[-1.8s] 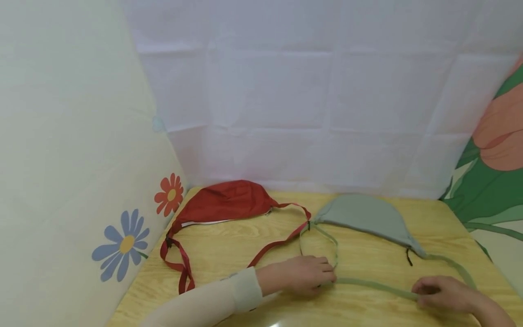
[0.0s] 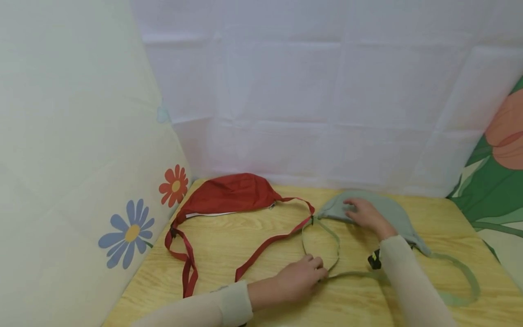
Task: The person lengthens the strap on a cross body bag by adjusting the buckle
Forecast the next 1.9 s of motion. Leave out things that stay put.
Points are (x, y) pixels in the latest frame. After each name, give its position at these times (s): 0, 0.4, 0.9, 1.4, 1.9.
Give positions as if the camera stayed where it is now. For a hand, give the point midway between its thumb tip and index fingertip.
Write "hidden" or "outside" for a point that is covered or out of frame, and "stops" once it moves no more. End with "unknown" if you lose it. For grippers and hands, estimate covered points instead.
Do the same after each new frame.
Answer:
left hand: (305, 278) (306, 276) (306, 285) (311, 299) unknown
right hand: (326, 206) (321, 207) (315, 210) (316, 208) unknown

